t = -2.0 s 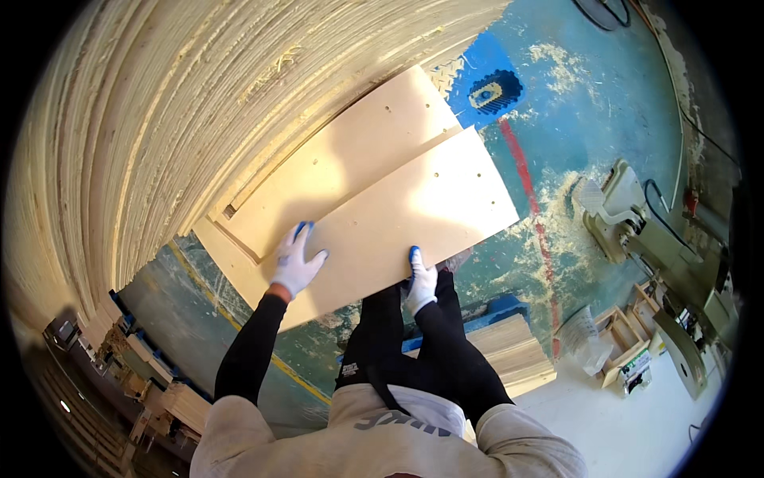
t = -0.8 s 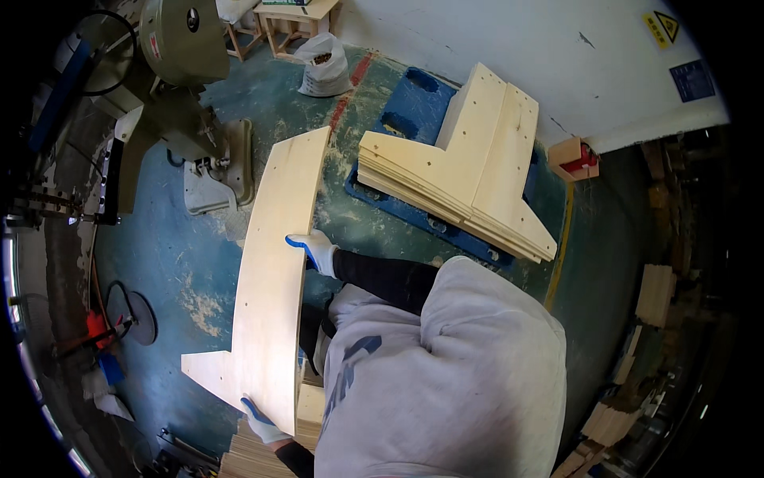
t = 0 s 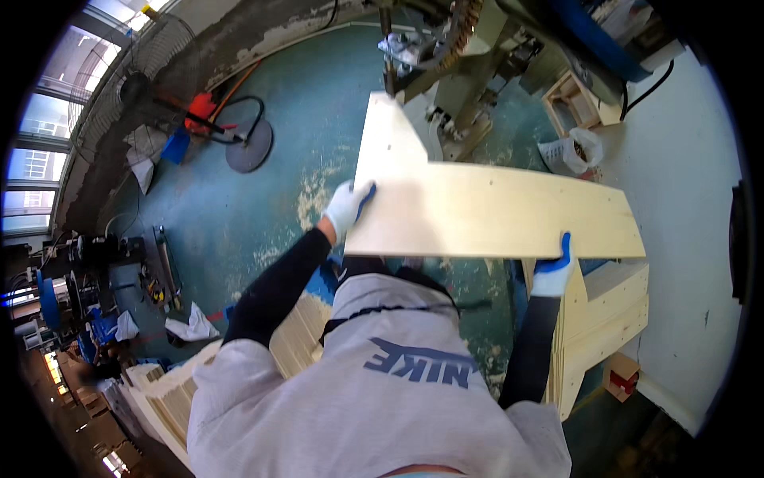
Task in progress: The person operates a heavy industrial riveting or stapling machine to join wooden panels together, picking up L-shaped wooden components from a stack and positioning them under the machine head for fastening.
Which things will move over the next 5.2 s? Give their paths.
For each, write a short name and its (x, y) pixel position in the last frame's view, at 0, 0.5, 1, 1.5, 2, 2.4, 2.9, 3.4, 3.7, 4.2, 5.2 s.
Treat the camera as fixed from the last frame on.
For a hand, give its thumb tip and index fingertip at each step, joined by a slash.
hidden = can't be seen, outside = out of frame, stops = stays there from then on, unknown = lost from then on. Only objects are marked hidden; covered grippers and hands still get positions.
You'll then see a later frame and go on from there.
L-shaped plywood panel: (477, 213) (421, 248) (419, 286) (428, 270) (431, 271) (431, 265) (432, 268) (438, 179) (438, 153) (420, 153) (348, 114)
left hand: (372, 187)/(374, 192) (308, 196)/(313, 190) (310, 214)/(317, 200) (324, 200)/(328, 173) (320, 198)/(324, 169) (324, 197)/(326, 169) (323, 196)/(326, 168) (346, 98)/(350, 81) (356, 78)/(361, 64) (333, 97)/(342, 79) (263, 81)/(271, 67)
right hand: (569, 241)/(559, 229) (521, 307)/(514, 285) (504, 349)/(503, 326) (515, 344)/(511, 321) (517, 350)/(515, 328) (515, 347)/(515, 325) (517, 344)/(517, 322) (531, 273)/(528, 255) (528, 257)/(525, 242) (496, 277)/(494, 259) (437, 208)/(439, 192)

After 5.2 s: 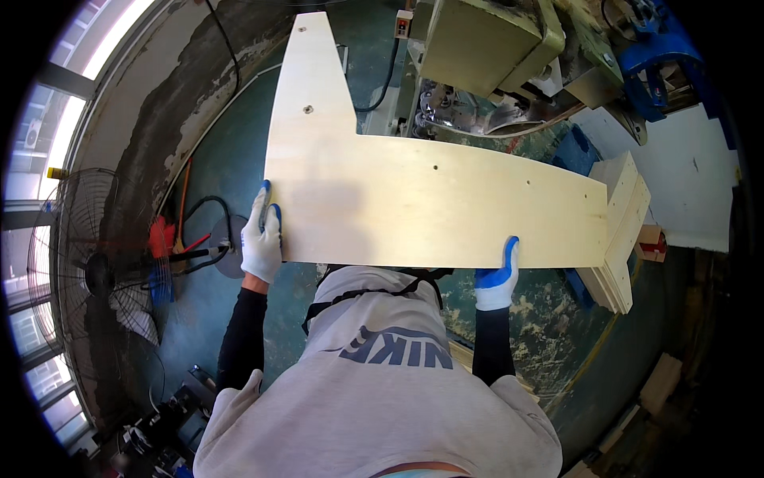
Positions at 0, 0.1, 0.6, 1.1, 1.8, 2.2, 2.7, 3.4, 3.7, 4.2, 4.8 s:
L-shaped plywood panel: (406, 203) (395, 190) (397, 152) (396, 158) (371, 156) (330, 139) (329, 139) (328, 140) (326, 136) stops
left hand: (275, 209)/(268, 186) (260, 193)/(256, 172) (273, 131)/(271, 112) (275, 131)/(274, 112) (237, 140)/(237, 124) (201, 139)/(200, 124) (204, 126)/(204, 111) (208, 120)/(205, 108) stops
right hand: (519, 244)/(507, 227) (507, 232)/(496, 215) (504, 206)/(495, 192) (498, 214)/(489, 201) (496, 220)/(484, 206) (447, 190)/(438, 177) (430, 199)/(424, 187) (511, 226)/(504, 209) (510, 222)/(505, 206) (507, 225)/(503, 209) (514, 234)/(516, 239)

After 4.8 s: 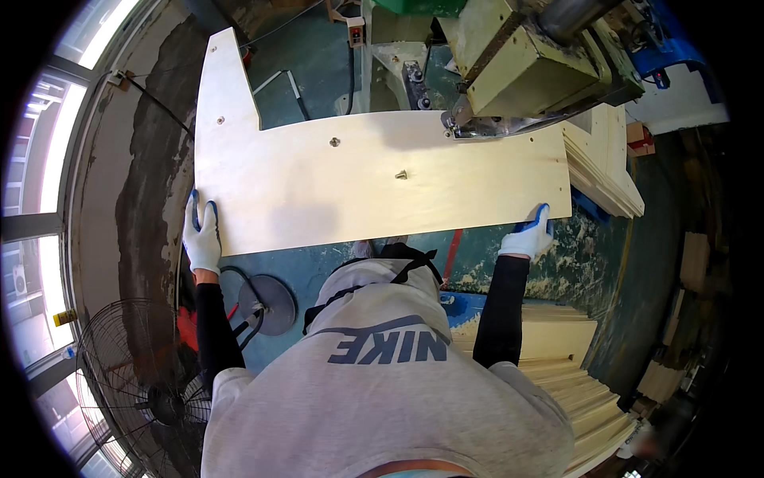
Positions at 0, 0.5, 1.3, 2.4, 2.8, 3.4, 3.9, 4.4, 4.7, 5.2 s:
L-shaped plywood panel: (349, 182) (347, 184) (353, 173) (313, 204) (303, 218) (310, 204) (306, 211) (306, 210) (292, 213) (294, 203)
small metal T-nut: (401, 174) (389, 187) hidden hidden hidden hidden hidden hidden hidden hidden
left hand: (209, 205)/(197, 193) (211, 206)/(197, 195) (211, 200)/(197, 187) (172, 237)/(164, 229) (162, 285)/(163, 281) (162, 262)/(164, 259) (160, 262)/(164, 262) (151, 263)/(161, 272) (144, 287)/(154, 293) (144, 273)/(153, 279)
right hand: (547, 205)/(546, 206) (384, 201)/(386, 180) unknown

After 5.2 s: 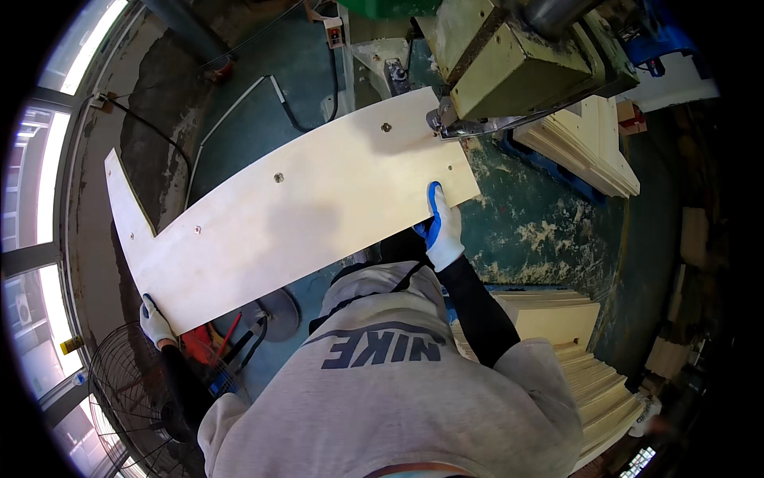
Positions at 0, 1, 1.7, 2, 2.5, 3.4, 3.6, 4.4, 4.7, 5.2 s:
L-shaped plywood panel: (286, 215) (277, 197) (272, 195) (274, 201) (320, 268) (570, 148) (580, 117) (568, 106) (569, 112) (563, 118)
left hand: (146, 295)/(155, 300) (142, 295)/(151, 297) (134, 286)/(141, 289) (136, 297)/(145, 298) (160, 326)/(168, 329) (532, 170)/(523, 161) (570, 123)/(560, 110) (574, 112)/(561, 100) (580, 119)/(567, 107) (585, 167)/(574, 165)
right hand: (438, 190)/(429, 188) (412, 174)/(408, 182) (404, 173)/(399, 181) (406, 178)/(402, 188) (464, 261)/(450, 253) (593, 181)/(597, 163) (613, 155)/(611, 137) (611, 140)/(615, 141) (605, 153)/(613, 151) (598, 141)/(596, 137)

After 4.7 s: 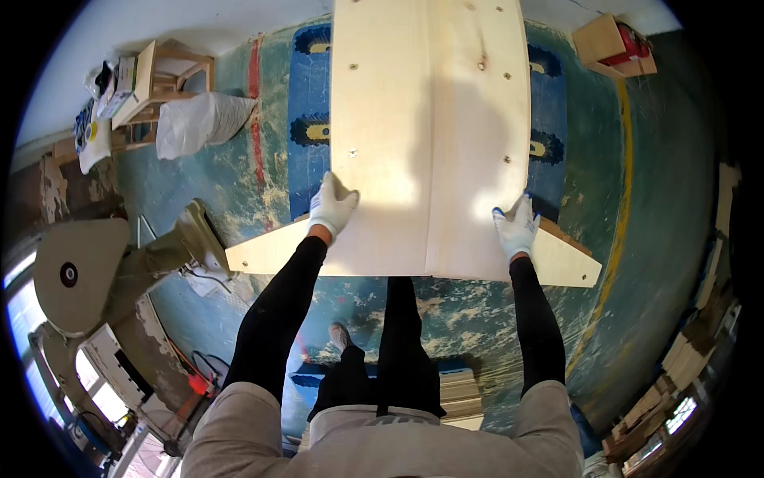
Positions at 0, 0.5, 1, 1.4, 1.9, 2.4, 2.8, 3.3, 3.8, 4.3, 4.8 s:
L-shaped plywood panel: (382, 143) (185, 371) stops
L-shaped plywood panel: (466, 423) (466, 423) (466, 423) (404, 400) (410, 368) (389, 385) (324, 442) (234, 419) (235, 408) (261, 319) (293, 345)
left hand: (356, 195)/(326, 174) (332, 336)/(324, 323) (376, 428)/(378, 427) (404, 427)/(410, 429) (401, 425)/(404, 426) (424, 469)/(425, 461) outside (244, 421)/(246, 418) (229, 433)/(227, 427) (194, 463)/(198, 450) (189, 408)/(185, 395)
right hand: (496, 210)/(530, 192) (417, 234)/(423, 214) (335, 395)/(334, 389) (362, 417)/(363, 409) (361, 405)/(365, 397) (294, 405)/(298, 396) (293, 414)/(297, 403) (260, 393)/(263, 381) (258, 402)/(236, 378) (262, 412)/(261, 404) (232, 464)/(232, 457)

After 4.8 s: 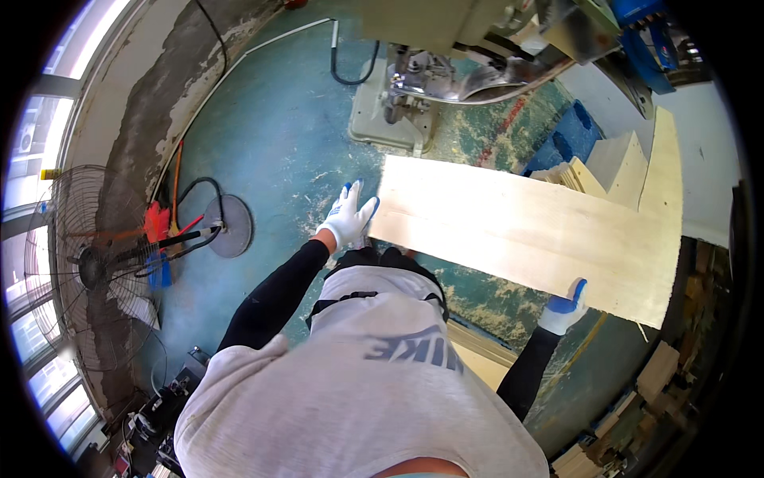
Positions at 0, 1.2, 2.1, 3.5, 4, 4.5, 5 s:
L-shaped plywood panel: (531, 233) (485, 172) (465, 173) (485, 193) (478, 195) stops
left hand: (374, 203)/(355, 183) (326, 116)/(323, 90) (312, 128)/(311, 102) (378, 90)/(383, 78) (370, 98)/(377, 88) (345, 117)/(345, 132) (348, 113)/(344, 130)
right hand: (584, 282)/(588, 272) (554, 235)/(549, 218) (540, 256)/(536, 239) (526, 302)/(528, 286) stops

